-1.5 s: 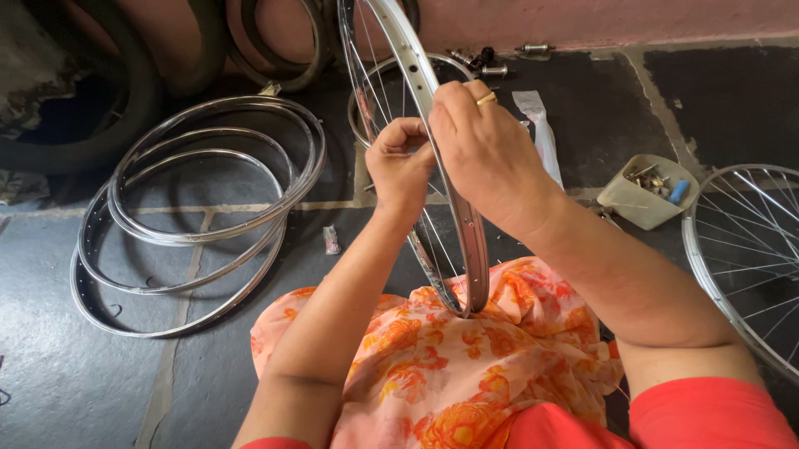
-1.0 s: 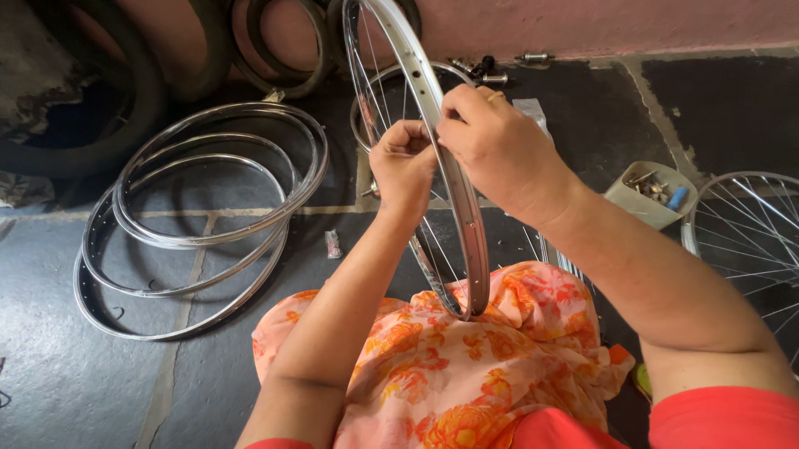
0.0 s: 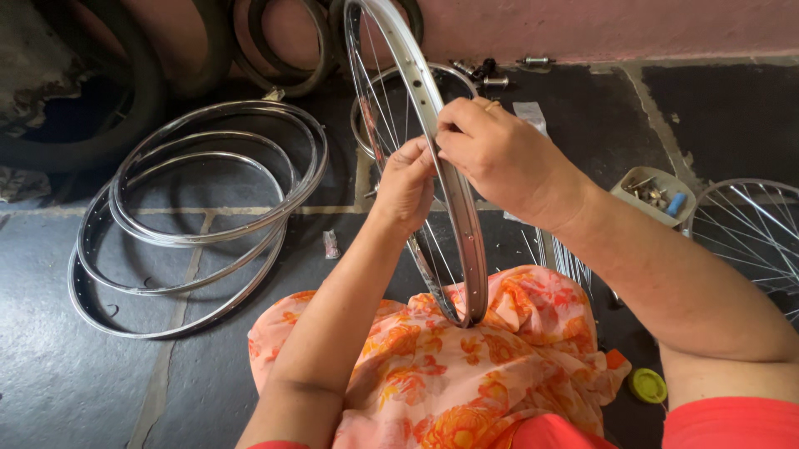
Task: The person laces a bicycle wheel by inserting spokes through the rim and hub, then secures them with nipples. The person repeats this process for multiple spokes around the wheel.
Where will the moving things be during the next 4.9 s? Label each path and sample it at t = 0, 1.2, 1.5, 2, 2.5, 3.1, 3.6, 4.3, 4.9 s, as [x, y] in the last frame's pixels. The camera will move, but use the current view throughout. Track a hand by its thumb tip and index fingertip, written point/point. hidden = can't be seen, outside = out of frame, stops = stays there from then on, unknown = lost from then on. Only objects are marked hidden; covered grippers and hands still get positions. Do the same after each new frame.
left hand: [432, 145]/[441, 146] [431, 143]/[443, 147] [431, 143]/[443, 147] [430, 144]/[441, 147] [438, 144]/[444, 141] [439, 152]/[439, 143] [435, 145]/[441, 140] [443, 148]/[453, 146] [443, 153]/[457, 156]
right hand: [447, 154]/[446, 148] [451, 147]/[452, 141] [444, 153]/[441, 139] [452, 149]/[449, 140] [449, 143]/[440, 132] [454, 150]/[450, 137] [457, 140]/[447, 127] [454, 131]/[457, 127] [517, 148]/[513, 143]

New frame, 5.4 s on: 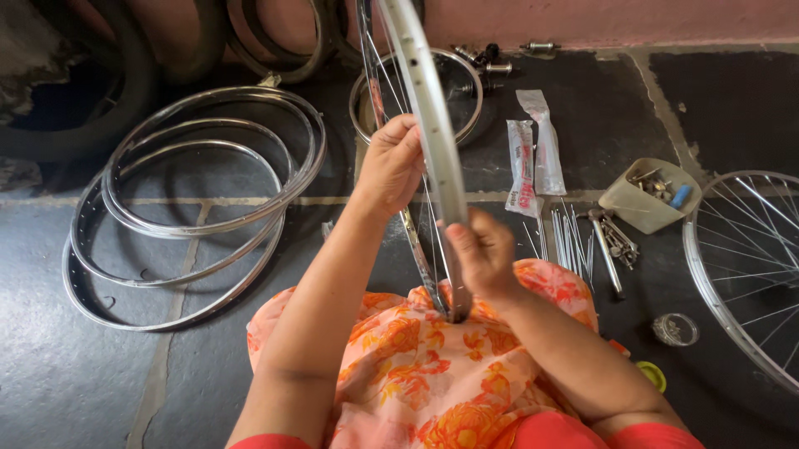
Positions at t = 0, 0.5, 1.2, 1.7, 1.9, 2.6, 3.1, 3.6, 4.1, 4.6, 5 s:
partly laced silver bicycle wheel: [416, 137] [339, 161] [331, 166] [378, 140] [377, 141] [377, 147] [367, 146] [370, 142] [372, 134] [379, 131] [388, 136]
left hand: [418, 130]/[429, 130] [329, 125]/[343, 141] [367, 126]/[379, 132] [393, 169]/[369, 123] [368, 151]/[360, 110] [313, 145]/[318, 89] [288, 133]/[295, 82] [293, 96]/[303, 58] [309, 68]/[316, 1] [313, 81]/[321, 4] [323, 82]/[339, 32]
right hand: [454, 227]/[442, 226] [300, 285]/[299, 246] [371, 167]/[370, 158] [386, 171]/[383, 164] [390, 164]/[390, 162] [428, 188]/[425, 192] [391, 204]/[391, 204] [375, 209]/[375, 202] [437, 239]/[443, 235] [488, 232]/[485, 235] [486, 223]/[488, 223]

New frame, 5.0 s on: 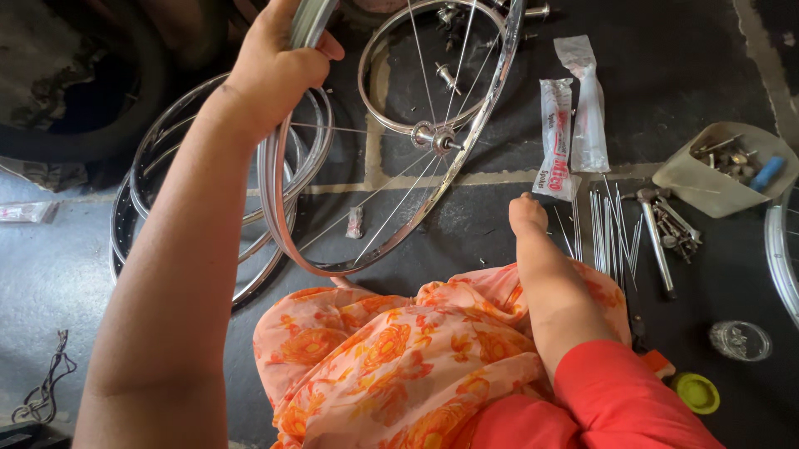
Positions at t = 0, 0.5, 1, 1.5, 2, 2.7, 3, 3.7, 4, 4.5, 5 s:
left hand: [314, 66]/[328, 3] [291, 68]/[303, 11] [286, 70]/[297, 5] [297, 68]/[303, 15] [330, 59]/[327, 42] [334, 63]/[334, 43] [333, 65]/[338, 53] [336, 67]/[334, 40] [337, 71]/[340, 28] [348, 68]/[350, 33] [334, 65]/[337, 31]
right hand: [522, 196]/[524, 194] [528, 199]/[529, 203] [529, 201]/[530, 203] [493, 191]/[495, 182] [395, 179]/[418, 144] [389, 175]/[425, 145] [373, 185]/[396, 145] [416, 154]/[418, 145] [417, 152]/[423, 145] [420, 165]/[429, 159] [376, 171]/[377, 166]

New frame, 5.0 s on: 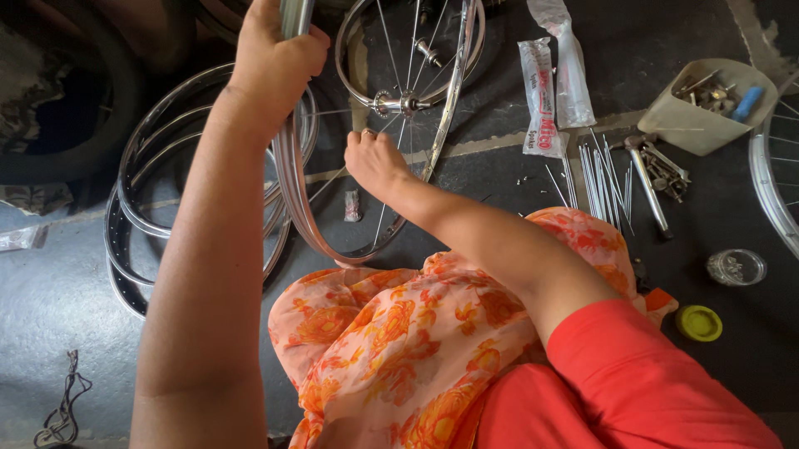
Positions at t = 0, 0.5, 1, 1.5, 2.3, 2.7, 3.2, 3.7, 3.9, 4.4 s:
partly laced silver bicycle wheel: [378, 100] [380, 98] [385, 99] [399, 93] [407, 92] [409, 91] [423, 98] [413, 87] [419, 87] [420, 91]
left hand: [312, 47]/[311, 12] [301, 50]/[300, 6] [311, 121]/[278, 64] [394, 194]/[384, 187] [440, 171]/[401, 111] [440, 177]/[414, 117] [454, 190]/[431, 138] [443, 151]/[411, 101] [439, 163]/[413, 103] [439, 167]/[412, 111]
right hand: [365, 156]/[365, 151] [373, 143]/[366, 133] [393, 144]/[376, 131] [410, 125]/[395, 118] [443, 114]/[432, 97] [420, 159]/[421, 132] [428, 141]/[435, 114] [439, 141]/[430, 118] [427, 150]/[424, 134] [422, 155]/[425, 131]

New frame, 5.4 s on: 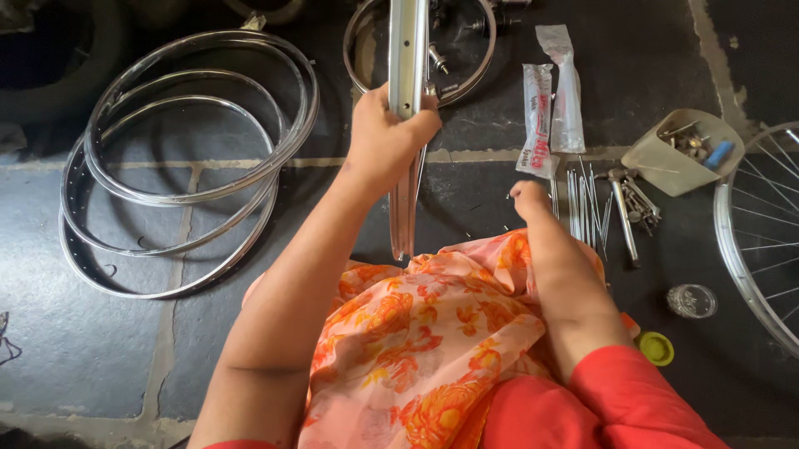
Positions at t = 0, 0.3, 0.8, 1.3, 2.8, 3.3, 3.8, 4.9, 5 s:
partly laced silver bicycle wheel: [409, 94] [401, 94] [412, 89] [427, 83] [433, 115] [439, 116] [443, 117] [435, 118] [435, 118]
left hand: [431, 115]/[432, 108] [421, 135]/[425, 123] [440, 150]/[434, 145] [461, 139]/[450, 141] [464, 166]/[466, 168] [476, 153]/[481, 146] [484, 152]/[487, 149] [474, 155]/[476, 149] [473, 156]/[477, 150]
right hand: [513, 185]/[505, 183] [500, 187]/[503, 191] [499, 181]/[499, 186] [500, 223]/[495, 219] [460, 285]/[459, 278] [522, 166]/[520, 157] [508, 161]/[504, 151] [498, 172]/[516, 175] [486, 177]/[516, 167]

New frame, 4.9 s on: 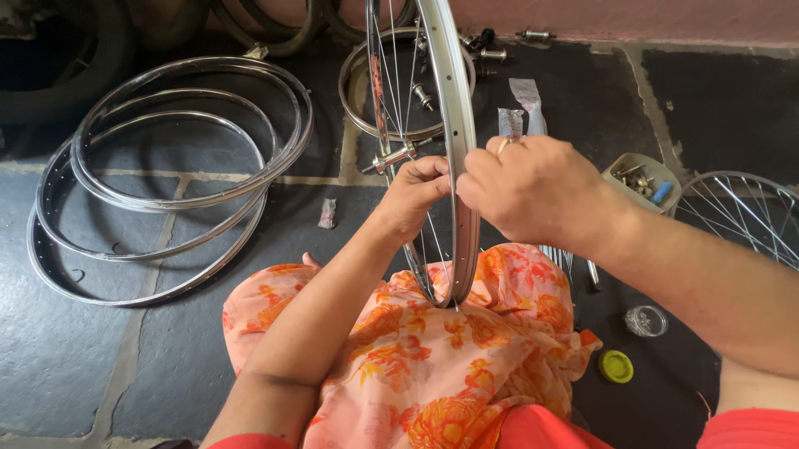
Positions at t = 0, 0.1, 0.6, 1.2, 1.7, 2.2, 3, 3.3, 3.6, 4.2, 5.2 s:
partly laced silver bicycle wheel: [422, 143] [421, 143] [421, 143] [417, 144] [417, 140] [416, 145] [417, 145] [412, 142] [409, 142] [348, 118] [341, 122]
left hand: [455, 181]/[457, 176] [454, 181]/[457, 177] [452, 184]/[461, 175] [449, 184]/[456, 177] [447, 185]/[456, 177] [444, 188]/[455, 179] [447, 189]/[457, 181] [434, 183]/[456, 175] [460, 214]/[439, 153] [246, 148]/[258, 85] [246, 145]/[252, 75]
right hand: [477, 191]/[493, 194] [466, 195]/[493, 187] [463, 202]/[490, 185] [482, 188]/[488, 186] [469, 195]/[486, 191] [455, 194]/[476, 193] [459, 193]/[477, 196] [494, 180]/[525, 189] [457, 234]/[465, 233] [398, 216]/[392, 202] [354, 233]/[338, 216]

